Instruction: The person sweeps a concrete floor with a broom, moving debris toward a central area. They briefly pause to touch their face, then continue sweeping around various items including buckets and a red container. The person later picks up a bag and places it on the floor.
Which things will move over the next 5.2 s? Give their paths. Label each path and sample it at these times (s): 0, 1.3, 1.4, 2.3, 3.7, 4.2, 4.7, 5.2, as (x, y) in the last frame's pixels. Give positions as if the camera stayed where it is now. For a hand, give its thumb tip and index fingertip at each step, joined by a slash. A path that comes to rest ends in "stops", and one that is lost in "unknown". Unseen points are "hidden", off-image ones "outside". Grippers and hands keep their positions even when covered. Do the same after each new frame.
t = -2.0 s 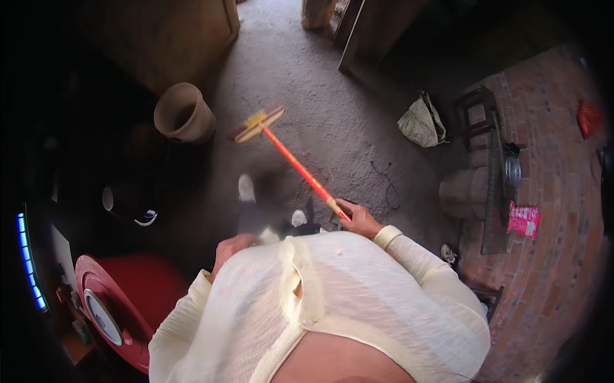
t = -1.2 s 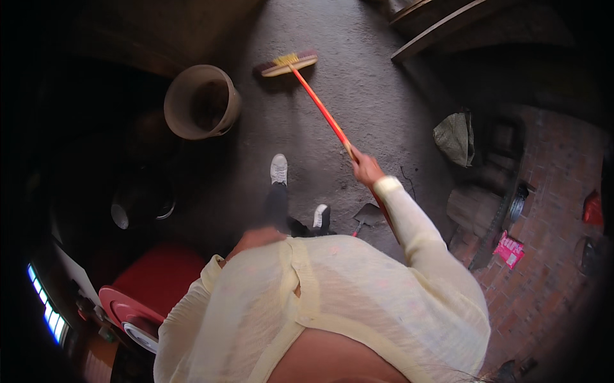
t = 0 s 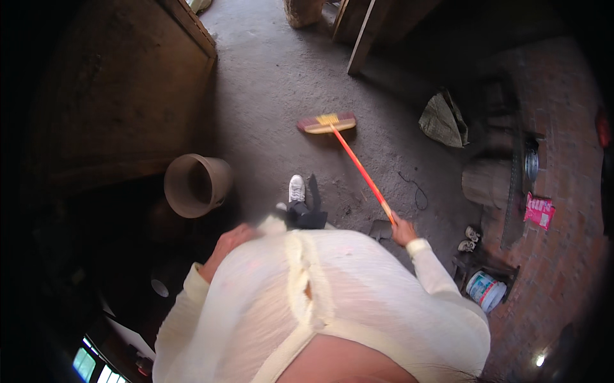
broom with red handle: (356, 162) (304, 91) (300, 80) (361, 197) (309, 325) (326, 335) (346, 360) (366, 360)
left hand: (261, 244)/(263, 239) (197, 68)/(204, 71) (204, 66)/(210, 70) (293, 69)/(295, 75) (367, 236)/(365, 233) (377, 272)/(375, 270) (384, 316)/(382, 314) (368, 313)/(366, 309)
right hand: (394, 224)/(393, 210) (336, 153)/(337, 136) (333, 142)/(334, 125) (333, 263)/(339, 255) (267, 312)/(270, 316) (293, 336)/(294, 336) (319, 369)/(322, 367) (344, 365)/(348, 364)

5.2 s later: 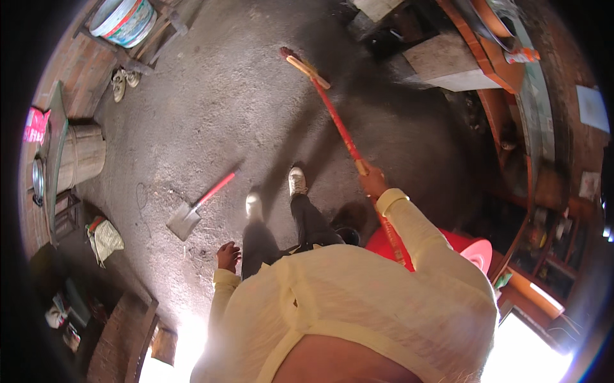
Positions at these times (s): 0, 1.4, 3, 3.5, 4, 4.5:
broom with red handle: (339, 123) (297, 121) (287, 131) (241, 190) (239, 205) (244, 204)
small shovel with red handle: (200, 203) (200, 203) (201, 218) (207, 239) (226, 255) (231, 251)
left hand: (234, 244)/(234, 241) (244, 220)/(247, 219) (223, 217)/(225, 220) (226, 254)/(227, 257) (241, 271)/(241, 275) (241, 266)/(241, 270)
right hand: (360, 179)/(359, 162) (324, 167)/(320, 149) (314, 174)/(311, 156) (291, 222)/(284, 207) (282, 224)/(271, 214) (285, 213)/(277, 208)

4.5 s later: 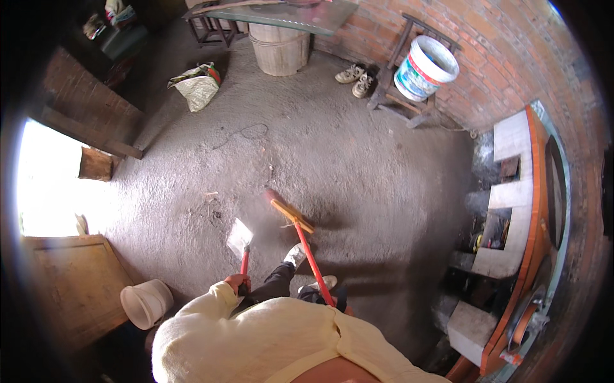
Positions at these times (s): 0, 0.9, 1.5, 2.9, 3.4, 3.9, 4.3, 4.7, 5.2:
broom with red handle: (313, 263) (394, 192) (388, 74) (297, 41) stops
small shovel with red handle: (246, 253) (277, 226) (287, 144) (328, 89) stops
left hand: (250, 277)/(247, 279) (289, 237)/(291, 241) (300, 129)/(301, 131) (294, 44)/(296, 46) outside unknown
right hand: (335, 307)/(333, 298) (448, 246)/(446, 232) (438, 63)/(428, 59) (366, 18)/(361, 18) (306, 32)/(300, 35) (263, 37)/(260, 41) (221, 42)/(220, 47) (197, 43)/(196, 46) (194, 83)/(193, 81)

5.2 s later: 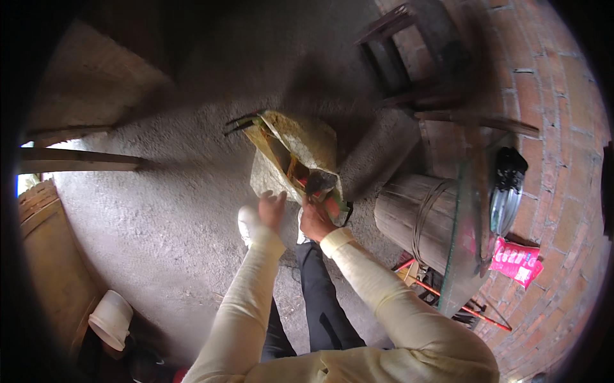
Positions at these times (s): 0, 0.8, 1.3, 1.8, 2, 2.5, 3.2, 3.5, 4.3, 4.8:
translucent white plastic bag: hidden hidden (301, 192) (301, 189) (313, 198) (321, 210) (333, 169) (314, 152) (310, 194) (310, 194)
left hand: (284, 194)/(271, 191) (283, 196)/(275, 196) (275, 206)/(273, 206) (273, 206)/(271, 207) (271, 208)/(270, 208) (266, 212)/(266, 210) (270, 210)/(267, 211) (268, 208)/(266, 210) (272, 203)/(271, 204) (276, 202)/(273, 203)
right hand: (306, 215)/(306, 199) (295, 212)/(286, 198) (315, 202)/(317, 195) (318, 183)/(318, 182) (329, 202)/(328, 201) (350, 229)/(349, 229) (364, 175)/(360, 173) (334, 154)/(330, 152) (326, 194)/(325, 182) (342, 146)/(346, 126)

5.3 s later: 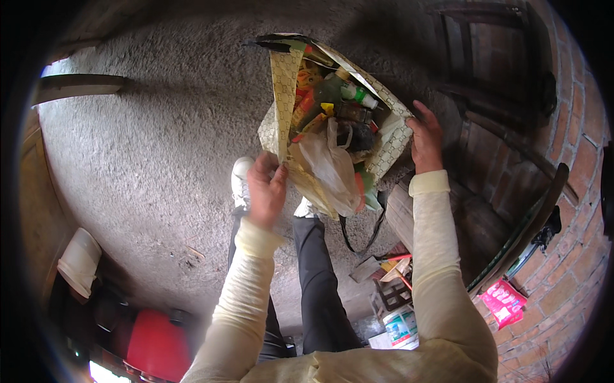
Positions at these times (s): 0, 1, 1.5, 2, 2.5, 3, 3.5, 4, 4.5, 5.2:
patterned beige tote bag: (331, 124) (338, 118) (347, 131) (328, 129) (331, 132) (333, 126) stops
crumpled gray-brown plastic bag: hidden hidden (350, 153) (355, 150) (346, 161) (369, 158) (341, 160) (334, 167) (348, 152) (175, 105)
left hand: (285, 165)/(283, 168) (379, 129)/(382, 121) (360, 131)/(361, 125) (356, 203)/(360, 197) (337, 205)/(338, 200) (351, 189)/(345, 181) (321, 187)/(319, 188) (314, 191)/(316, 195) (323, 152)/(322, 155) (294, 28)/(280, 15)
right hand: (407, 119)/(415, 101) (407, 132)/(414, 112) (414, 141)/(421, 123) (413, 140)/(422, 123) (406, 143)/(415, 128) (380, 174)/(388, 165) (366, 157)/(368, 158) (364, 196)/(375, 181) (382, 233)/(372, 233) (388, 242)/(382, 239)

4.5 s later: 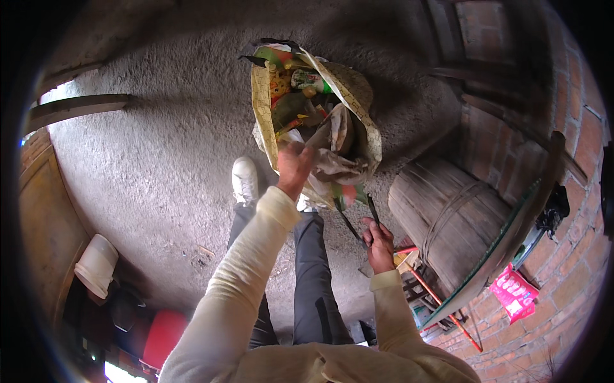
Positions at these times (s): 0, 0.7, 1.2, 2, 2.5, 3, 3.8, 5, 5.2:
patterned beige tote bag: (315, 123) (315, 119) (319, 132) (165, 129) (172, 125) stops
crumpled gray-brown plastic bag: (337, 146) (171, 116) stops
crumpled white paper: (331, 66) (331, 66) (331, 66) (331, 66) (331, 66) (331, 66) (336, 79) (168, 195) (156, 154)
left hand: (309, 147)/(309, 149) (260, 38)/(246, 28) (239, 78)/(248, 84) (96, 197)/(99, 196) (119, 201)/(120, 198) (307, 107)/(304, 110) (319, 90)/(310, 95) (173, 221)/(177, 225) (157, 204)/(168, 201)
right hand: (372, 223)/(363, 223) (381, 232)/(375, 230) (403, 231)/(392, 226) (179, 133)/(187, 146) (261, 148)/(268, 124) (358, 152)/(360, 138) (363, 165)/(365, 155) (332, 230)/(326, 214) (323, 247)/(317, 227)

